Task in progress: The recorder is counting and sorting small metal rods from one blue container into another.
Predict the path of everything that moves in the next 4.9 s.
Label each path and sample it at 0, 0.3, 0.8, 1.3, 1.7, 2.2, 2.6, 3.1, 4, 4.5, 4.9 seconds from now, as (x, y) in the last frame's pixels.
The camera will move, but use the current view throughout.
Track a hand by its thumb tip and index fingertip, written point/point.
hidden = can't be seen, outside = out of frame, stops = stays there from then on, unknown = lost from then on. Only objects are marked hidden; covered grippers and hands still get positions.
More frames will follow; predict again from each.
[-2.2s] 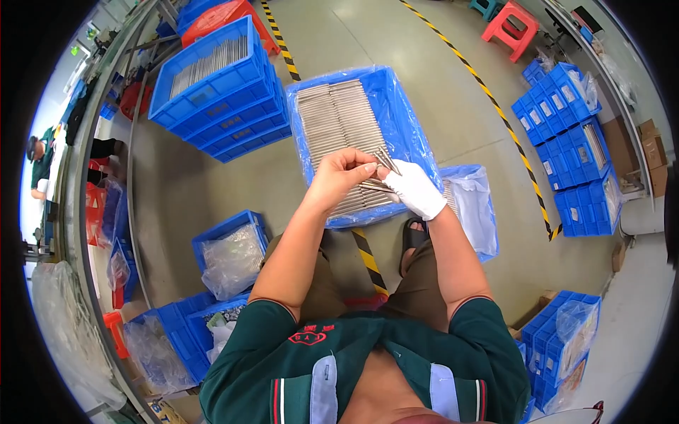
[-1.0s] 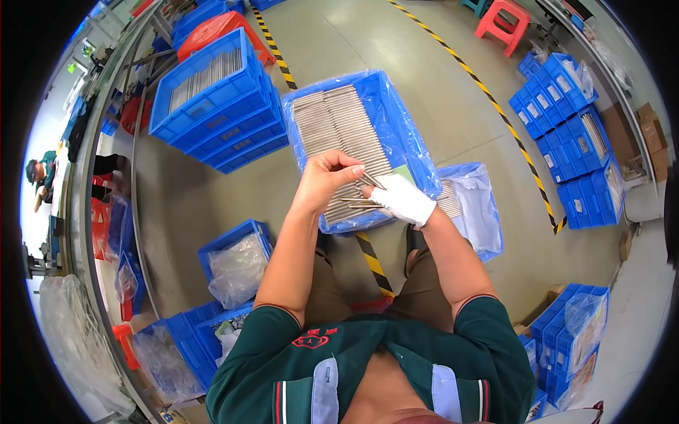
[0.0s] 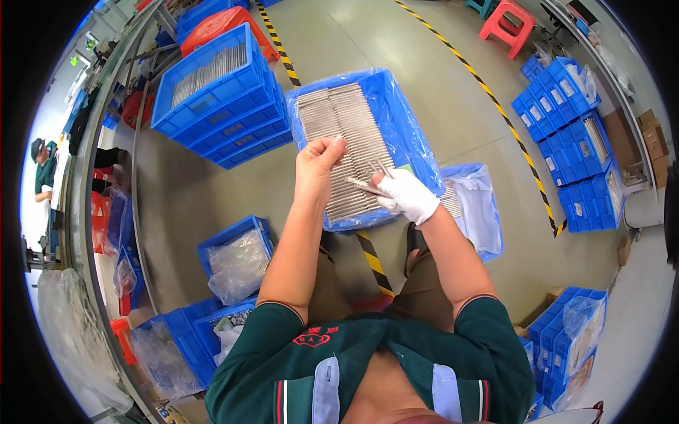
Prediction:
bunch of small metal rods: (372, 183) (390, 149) (382, 186) (370, 198) (367, 174) (385, 161) (387, 158) (378, 164) (374, 166) (372, 171) (371, 174)
left hand: (342, 141)/(347, 148) (358, 157)/(372, 161) (371, 164)/(390, 163) (366, 152)/(360, 155) (345, 142)/(344, 148) (357, 151)/(365, 159) (364, 158)/(372, 157) (358, 154)/(361, 156) (361, 154)/(363, 157) stops
right hand: (375, 174)/(373, 188) (377, 157)/(374, 168) (397, 140)/(388, 149) (371, 185)/(369, 194) (364, 180)/(364, 193) (384, 161)/(386, 166) (386, 158)/(392, 157) (380, 167)/(385, 165) (375, 169)/(385, 170) (373, 175)/(379, 175) (374, 175)/(379, 170)

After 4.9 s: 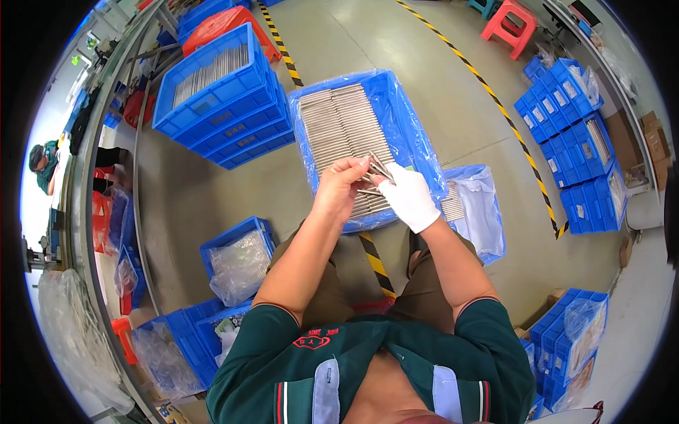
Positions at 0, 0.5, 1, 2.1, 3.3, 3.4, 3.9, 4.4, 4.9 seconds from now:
bunch of small metal rods: (375, 176) (376, 185) (375, 193) (344, 101) (326, 87) (320, 94) (326, 85) (354, 111) (354, 160)
left hand: (363, 159)/(369, 161) (362, 160)/(365, 161) (369, 169)/(370, 168) (288, 131)/(297, 133) (288, 137)/(298, 139) (291, 136)/(301, 139) (286, 137)/(297, 139) (266, 133)/(278, 134) (266, 130)/(277, 133)
right hand: (378, 177)/(382, 172) (376, 179)/(378, 193) (371, 191)/(376, 202) (346, 104)/(352, 108) (324, 92)/(329, 90) (319, 99)/(328, 95) (322, 91)/(331, 91) (354, 116)/(362, 120) (357, 167)/(365, 167)

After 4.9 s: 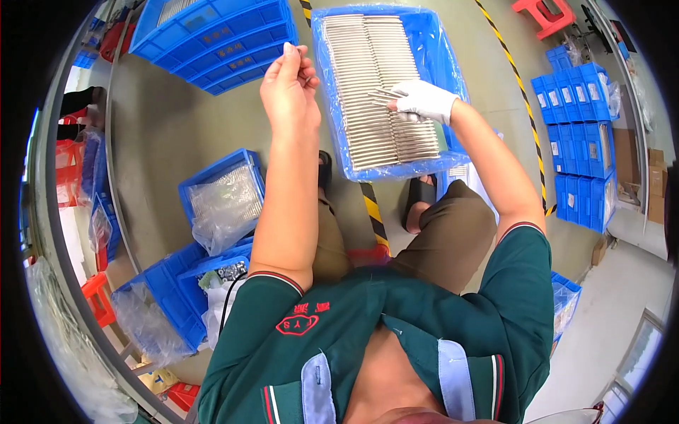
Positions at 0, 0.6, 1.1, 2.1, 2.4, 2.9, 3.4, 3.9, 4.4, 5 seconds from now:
bunch of small metal rods: (386, 99) (421, 100) (399, 99) (399, 97) (401, 98) hidden hidden hidden hidden hidden
left hand: (290, 46)/(303, 51) (306, 44)/(319, 49) (310, 44)/(322, 48) (316, 45)/(327, 51) (317, 45)/(327, 51) (322, 49)/(333, 54) (331, 50)/(341, 58) (378, 81)/(382, 87) (387, 87)/(391, 96) (383, 87)/(387, 97)
right hand: (390, 107)/(397, 109) (425, 105)/(431, 110) (409, 99)/(410, 93) (407, 94)/(403, 91) (409, 97)/(403, 93) (431, 66)/(408, 74) (480, 81)/(473, 73) (475, 205)/(468, 206) (456, 202)/(455, 206) (451, 205)/(453, 214)

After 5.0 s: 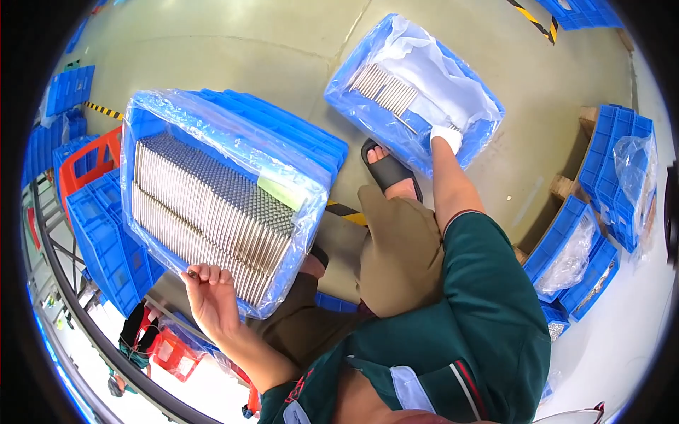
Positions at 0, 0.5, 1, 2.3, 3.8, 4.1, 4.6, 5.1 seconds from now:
bunch of small metal rods: (450, 127) (447, 128) hidden (175, 304) (198, 315) (198, 318) (199, 326) (207, 315)
left hand: (181, 275)/(193, 271) (181, 281)/(193, 277) (182, 286)/(193, 282) (161, 295)/(167, 288) (175, 301)/(179, 296) (177, 303)/(182, 297) (178, 309)/(181, 302) (186, 306)/(188, 297)
right hand: (439, 130)/(451, 135) (441, 131)/(438, 138) (439, 130)/(442, 129) (184, 295)/(200, 289) (198, 314)/(214, 309) (197, 318)/(212, 317) (202, 321)/(218, 319) (207, 313)/(226, 305)

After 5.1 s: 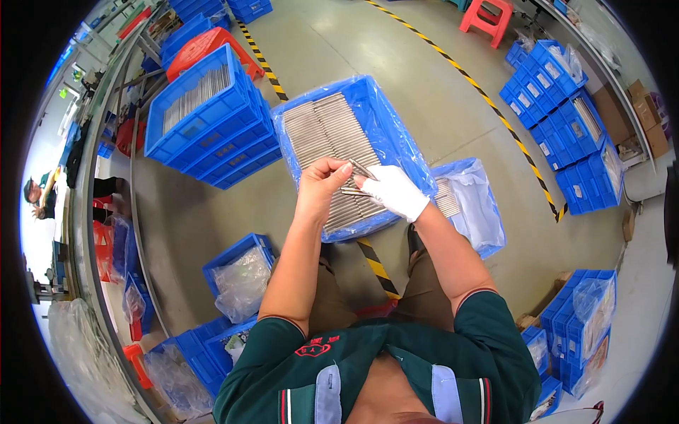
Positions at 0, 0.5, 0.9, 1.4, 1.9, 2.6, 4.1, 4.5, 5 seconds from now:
bunch of small metal rods: (358, 180) (356, 187) (354, 177) (356, 156) (363, 170) (369, 171) stops
left hand: (347, 165)/(349, 165) (343, 164)/(345, 166) (327, 156)/(330, 157) (347, 161)/(361, 154) (350, 163)/(355, 171) (331, 153)/(335, 160) (347, 166)/(352, 168) stops
right hand: (357, 180)/(363, 191) (353, 187)/(363, 195) (358, 178)/(361, 191) (348, 155)/(349, 154) (370, 152)/(364, 163) (366, 176)/(364, 189) (367, 176)/(373, 174) stops

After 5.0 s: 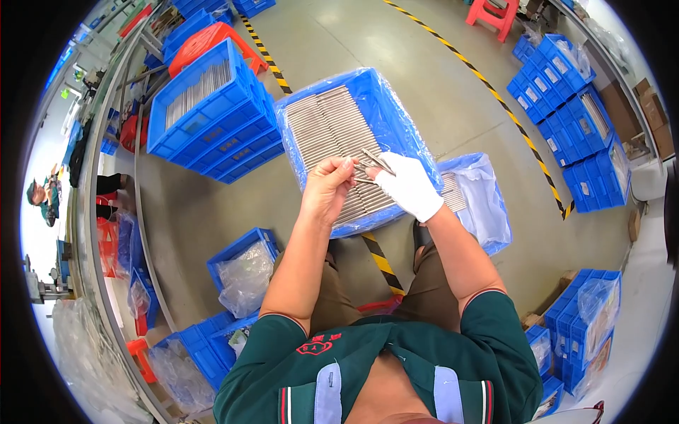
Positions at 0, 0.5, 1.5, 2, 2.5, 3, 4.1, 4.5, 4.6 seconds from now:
bunch of small metal rods: (371, 167) (371, 170) (370, 173) (365, 184) (361, 186) (378, 172) (352, 145) stops
left hand: (347, 161)/(350, 161) (352, 165)/(356, 167) (360, 165)/(360, 165) (351, 164)/(354, 166) (344, 160)/(346, 163) (333, 152)/(335, 153) (296, 142)/(301, 145) stops
right hand: (370, 172)/(377, 170) (371, 173)/(377, 171) (366, 174)/(376, 175) (365, 176)/(372, 190) (361, 185)/(370, 193) (384, 172)/(387, 178) (358, 147)/(364, 142) (361, 137)/(356, 135) (356, 135)/(351, 135)

